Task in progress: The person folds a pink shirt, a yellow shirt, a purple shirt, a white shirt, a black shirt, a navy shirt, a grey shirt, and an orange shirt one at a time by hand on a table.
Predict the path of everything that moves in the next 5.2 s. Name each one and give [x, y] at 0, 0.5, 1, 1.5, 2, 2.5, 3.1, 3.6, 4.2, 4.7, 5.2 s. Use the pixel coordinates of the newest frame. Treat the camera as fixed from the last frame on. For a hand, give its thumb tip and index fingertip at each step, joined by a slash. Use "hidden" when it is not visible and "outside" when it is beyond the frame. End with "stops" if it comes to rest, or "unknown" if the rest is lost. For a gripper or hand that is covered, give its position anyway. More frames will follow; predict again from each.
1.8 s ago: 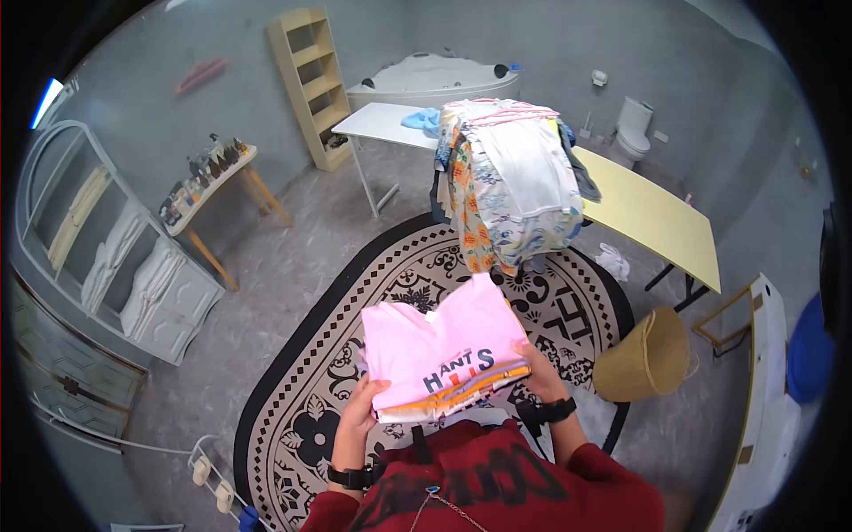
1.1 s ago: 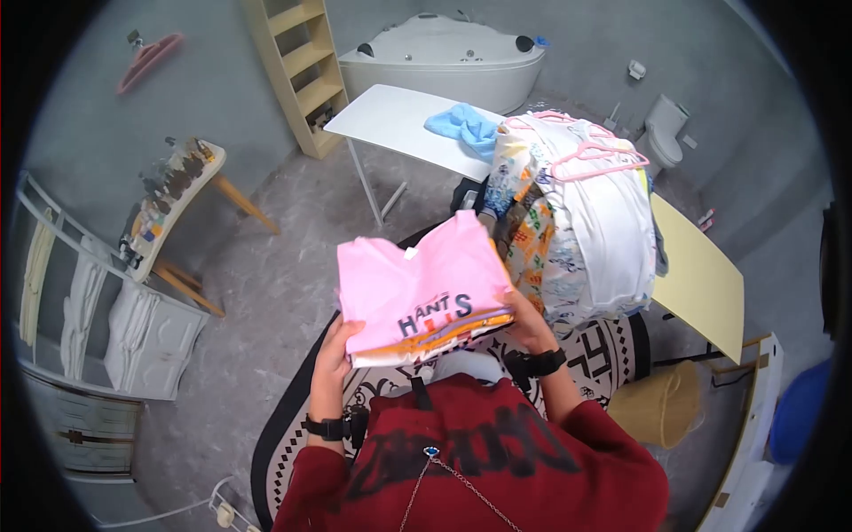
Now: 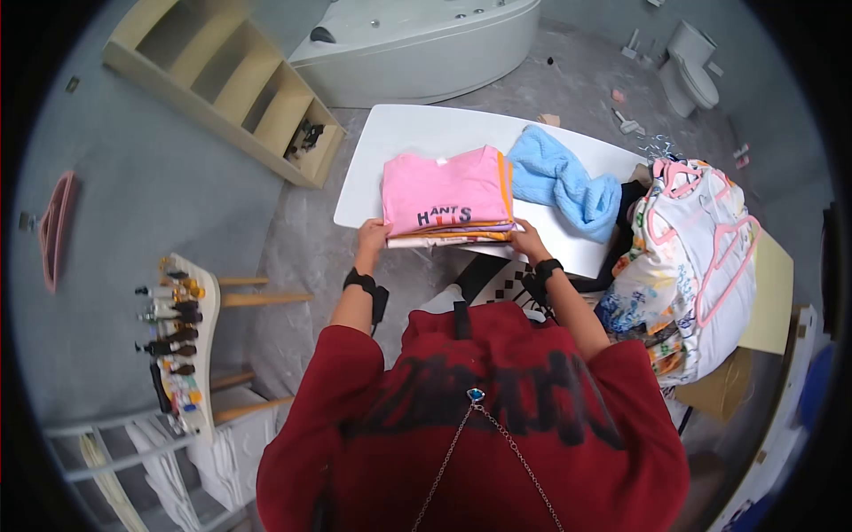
pink printed T-shirt: [445, 192] [444, 183] [483, 71] [509, 94] [536, 103] [540, 42] [682, 118] [636, 148] [716, 225] [710, 236] [710, 236]
yellow-orange shirt: [506, 184] [433, 172] [433, 172] [433, 172] [433, 172] [433, 172] [433, 172] [433, 172] [433, 172] [433, 172] [469, 151]
left hand: [391, 227]/[384, 221] [411, 154]/[404, 158] [440, 15]/[450, 16] [455, 75]/[462, 33] [466, 47]/[465, 56] outside [575, 208]/[596, 188] [644, 149]/[658, 142] [577, 132]/[582, 106] [442, 216]/[443, 194] [460, 192]/[447, 189]
right hand: [507, 233]/[508, 218] [497, 198]/[499, 194] [509, 104]/[505, 88] [578, 33]/[576, 28] [632, 65]/[645, 75] [657, 32]/[648, 31] unknown

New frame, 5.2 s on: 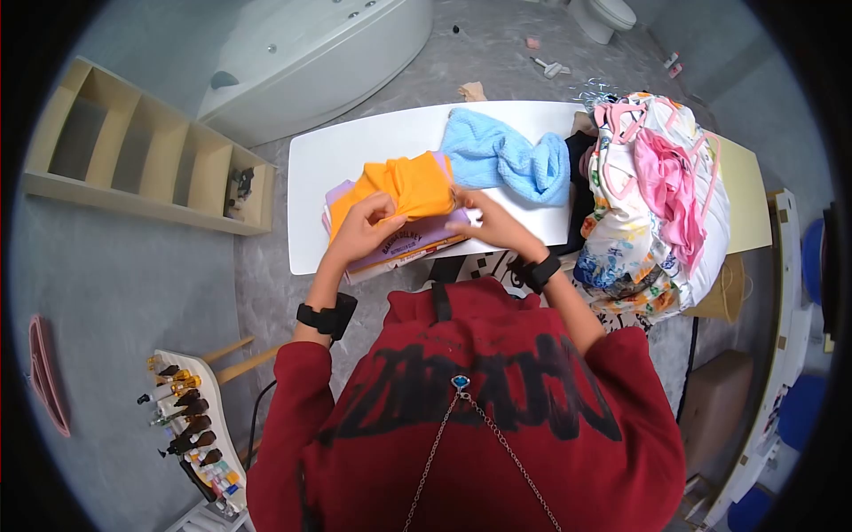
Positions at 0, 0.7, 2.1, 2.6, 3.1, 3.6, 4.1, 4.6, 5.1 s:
yellow-orange shirt: [395, 190] [483, 234] [615, 137] [630, 140] [614, 143] [691, 157] [699, 181] [696, 189] [696, 189]
purple printed T-shirt: [406, 237] [406, 237] [406, 237] [406, 237] [406, 237] [406, 237] [406, 237] [406, 237] [402, 206]
left hand: [402, 222]/[387, 223] [462, 252]/[480, 213] unknown
right hand: [451, 231]/[451, 190] [496, 210]/[488, 189] [749, 76]/[728, 43] [723, 73]/[725, 76] [511, 245]/[503, 170] [689, 205]/[693, 171] [692, 228]/[707, 209] [449, 232]/[444, 204] [453, 207]/[456, 175]

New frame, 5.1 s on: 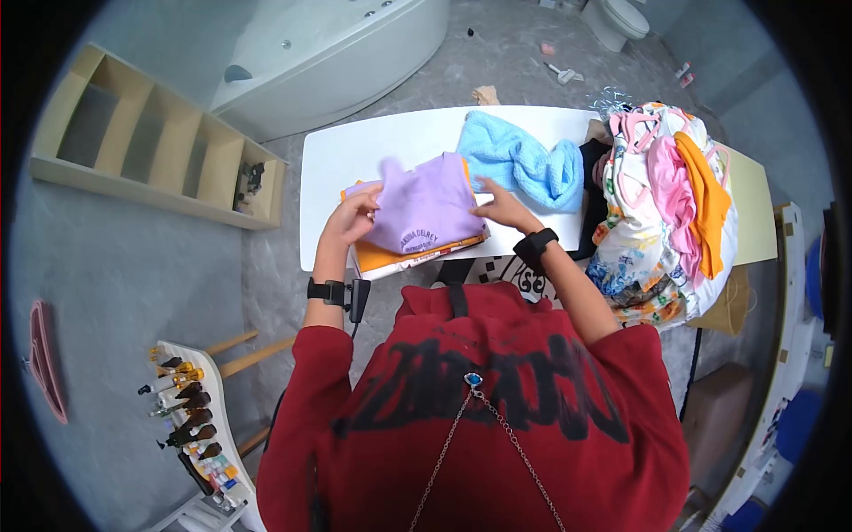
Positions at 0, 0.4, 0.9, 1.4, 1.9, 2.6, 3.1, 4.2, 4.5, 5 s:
purple printed T-shirt: [421, 206] [431, 210] [468, 187] [407, 136] [437, 118] [458, 107] [613, 97] [566, 153] [611, 165] [743, 187]
left hand: [376, 199]/[386, 188] [430, 194]/[436, 181] [422, 172]/[422, 178] [168, 104]/[196, 85] [170, 86]/[202, 58] [197, 56]/[217, 25] [468, 114]/[458, 26] [575, 113]/[582, 70] [499, 107]/[504, 80] [515, 201]/[516, 176]
right hand: [469, 209]/[473, 178] [459, 195]/[449, 190] [485, 158]/[478, 165] [591, 158]/[597, 139] [648, 90]/[616, 51] [631, 55]/[606, 33] outside [492, 246]/[480, 194] [611, 230]/[608, 192] [736, 204]/[748, 196]

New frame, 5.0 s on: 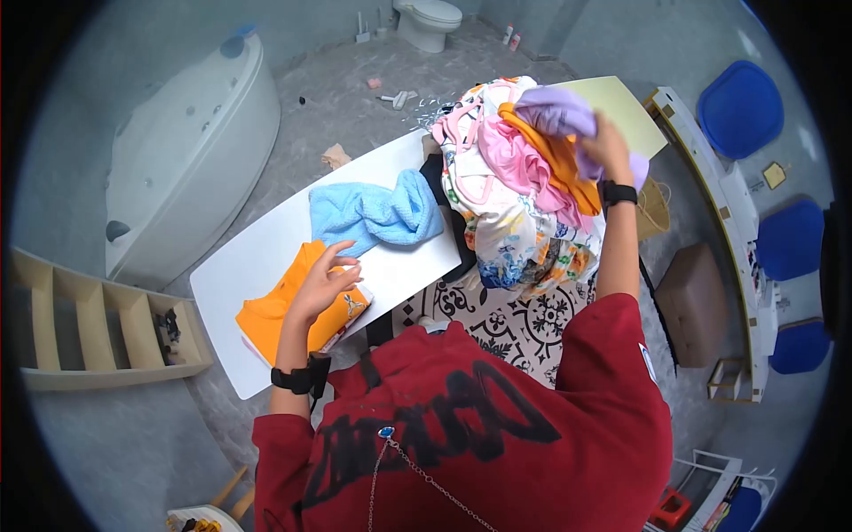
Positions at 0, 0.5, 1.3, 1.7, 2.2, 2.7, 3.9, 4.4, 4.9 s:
purple printed T-shirt: [570, 122] [537, 179] stops
yellow-orange shirt with small logo: [296, 306] [296, 306] [290, 315] [295, 278] [277, 254] [229, 260] [378, 185] [318, 284] [321, 265]
left hand: [358, 269]/[353, 244] [295, 326]/[274, 307] [278, 315]/[268, 313] [271, 335]/[259, 323] [166, 278]/[161, 276] [78, 278]/[61, 276] [399, 290]/[400, 246] [361, 256]/[344, 216] [305, 192]/[288, 175]
right hand: [584, 135]/[594, 120] [531, 152]/[533, 133] [313, 317]/[305, 304] [367, 199]/[364, 189] [408, 174]/[411, 154] [515, 62]/[508, 50] [407, 55]/[399, 44] [407, 244]/[379, 159] [356, 322]/[316, 287]

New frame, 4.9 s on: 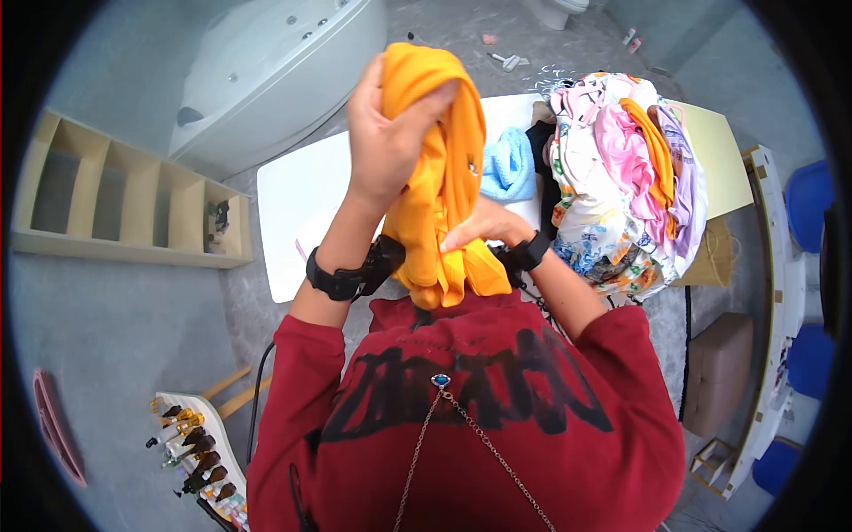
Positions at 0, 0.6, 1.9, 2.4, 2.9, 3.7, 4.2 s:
pink printed T-shirt: [624, 157] [624, 157] [624, 157] [672, 145] [468, 149] [446, 189] [457, 175]
yellow-orange shirt: [655, 152] [655, 152] hidden [659, 113] [416, 142] [411, 158] [411, 158]
purple printed T-shirt: [683, 170] [683, 170] [683, 170] [683, 170] [683, 170] [593, 187] [491, 90]
yellow-orange shirt with small logo: [437, 180] [531, 164] [655, 145] [705, 120] [487, 102] [464, 132] [464, 132]
left hand: [455, 96]/[438, 74] [443, 109]/[454, 100] [400, 206]/[402, 201] unknown
right hand: [446, 252]/[411, 205] [578, 198]/[566, 151] [632, 161]/[660, 127] [700, 154]/[716, 146] [498, 123]/[517, 95] [545, 148]/[548, 145] [531, 47]/[536, 44]

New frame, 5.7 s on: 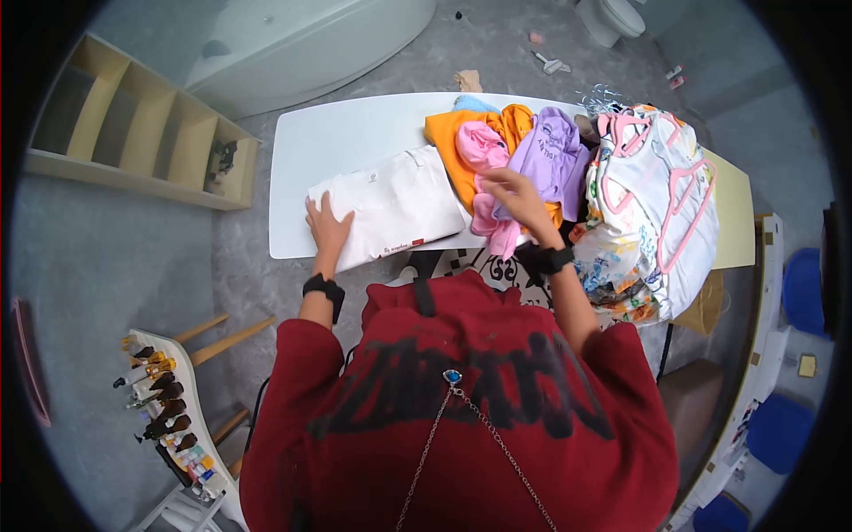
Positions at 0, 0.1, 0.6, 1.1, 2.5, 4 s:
white T-shirt with red logo: [389, 207] [389, 207] [393, 209] [384, 183] [462, 221] [412, 180]
left hand: [349, 215]/[327, 192] [340, 200]/[321, 181] [338, 196]/[335, 190] [352, 179]/[347, 182] [440, 263]/[432, 255] [355, 126]/[378, 94]
right hand: [485, 188]/[484, 177] [440, 208]/[437, 200] [441, 248]/[439, 237] [422, 188]/[425, 119] [467, 140]/[471, 143] [483, 175]/[487, 113]

